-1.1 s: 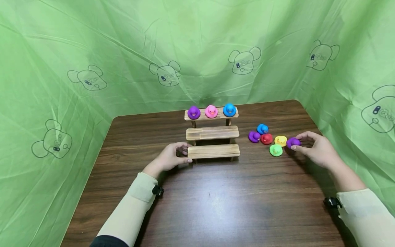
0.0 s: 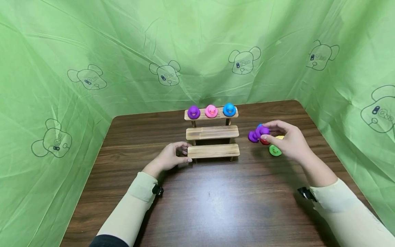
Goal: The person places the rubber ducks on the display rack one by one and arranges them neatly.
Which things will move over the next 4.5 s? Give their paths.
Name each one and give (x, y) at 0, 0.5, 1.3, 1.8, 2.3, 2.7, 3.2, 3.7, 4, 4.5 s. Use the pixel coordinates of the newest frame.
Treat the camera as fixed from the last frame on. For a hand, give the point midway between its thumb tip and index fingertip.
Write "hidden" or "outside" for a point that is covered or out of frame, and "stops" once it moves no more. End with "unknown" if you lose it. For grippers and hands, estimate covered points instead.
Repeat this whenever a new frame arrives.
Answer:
purple rubber duck: (262, 132) (249, 132) (222, 135) (211, 135) (203, 134) (198, 134) (195, 134) stops
right hand: (263, 132) (248, 131) (221, 135) (209, 135) (201, 134) (197, 133) (192, 134) stops

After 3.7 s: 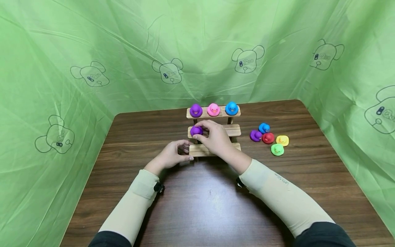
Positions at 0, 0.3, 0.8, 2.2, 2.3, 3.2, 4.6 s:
right hand: (193, 132) (192, 132) (192, 132) (204, 133) (207, 134) (248, 131) (284, 135)

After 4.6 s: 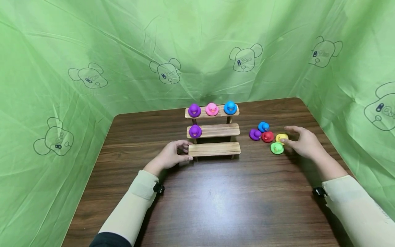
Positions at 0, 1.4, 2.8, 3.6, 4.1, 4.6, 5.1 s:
yellow rubber duck: (281, 138) (282, 139) (283, 133) (269, 131) (261, 131) (249, 130) (238, 130)
right hand: (283, 134) (282, 139) (285, 133) (272, 131) (263, 130) (252, 130) (240, 130)

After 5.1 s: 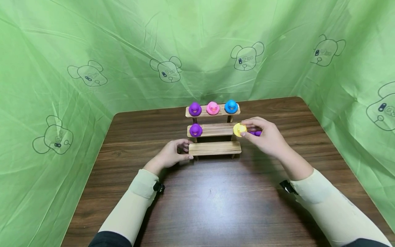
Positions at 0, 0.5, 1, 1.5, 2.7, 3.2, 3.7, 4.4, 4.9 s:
yellow rubber duck: (239, 130) (232, 128) (224, 128) (217, 129) (213, 128) stops
right hand: (241, 129) (232, 128) (224, 127) (217, 128) (213, 127) (214, 127) (218, 128) (231, 129) (249, 129)

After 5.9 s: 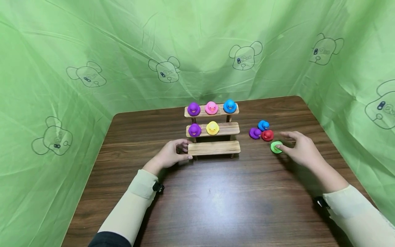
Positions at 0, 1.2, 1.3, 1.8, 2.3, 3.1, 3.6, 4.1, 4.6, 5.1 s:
green rubber duck: (276, 147) (277, 147) (277, 147) (277, 148) (278, 147) (276, 142) (273, 141) (270, 139) (268, 138) (264, 135)
right hand: (279, 140) (278, 147) (278, 147) (278, 147) (280, 146) (277, 143) (273, 141) (271, 140) (268, 139) (265, 136)

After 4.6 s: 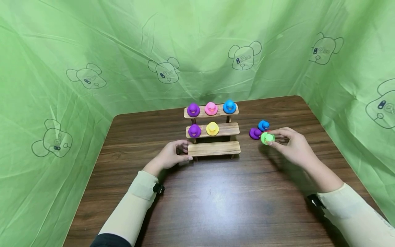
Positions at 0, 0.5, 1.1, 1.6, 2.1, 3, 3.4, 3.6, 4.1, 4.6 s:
green rubber duck: (268, 139) (264, 136) (255, 132) (246, 129) (237, 127) (232, 128) stops
right hand: (268, 139) (265, 136) (256, 132) (247, 129) (237, 127) (231, 126) (231, 126) (231, 126) (232, 126) (239, 126)

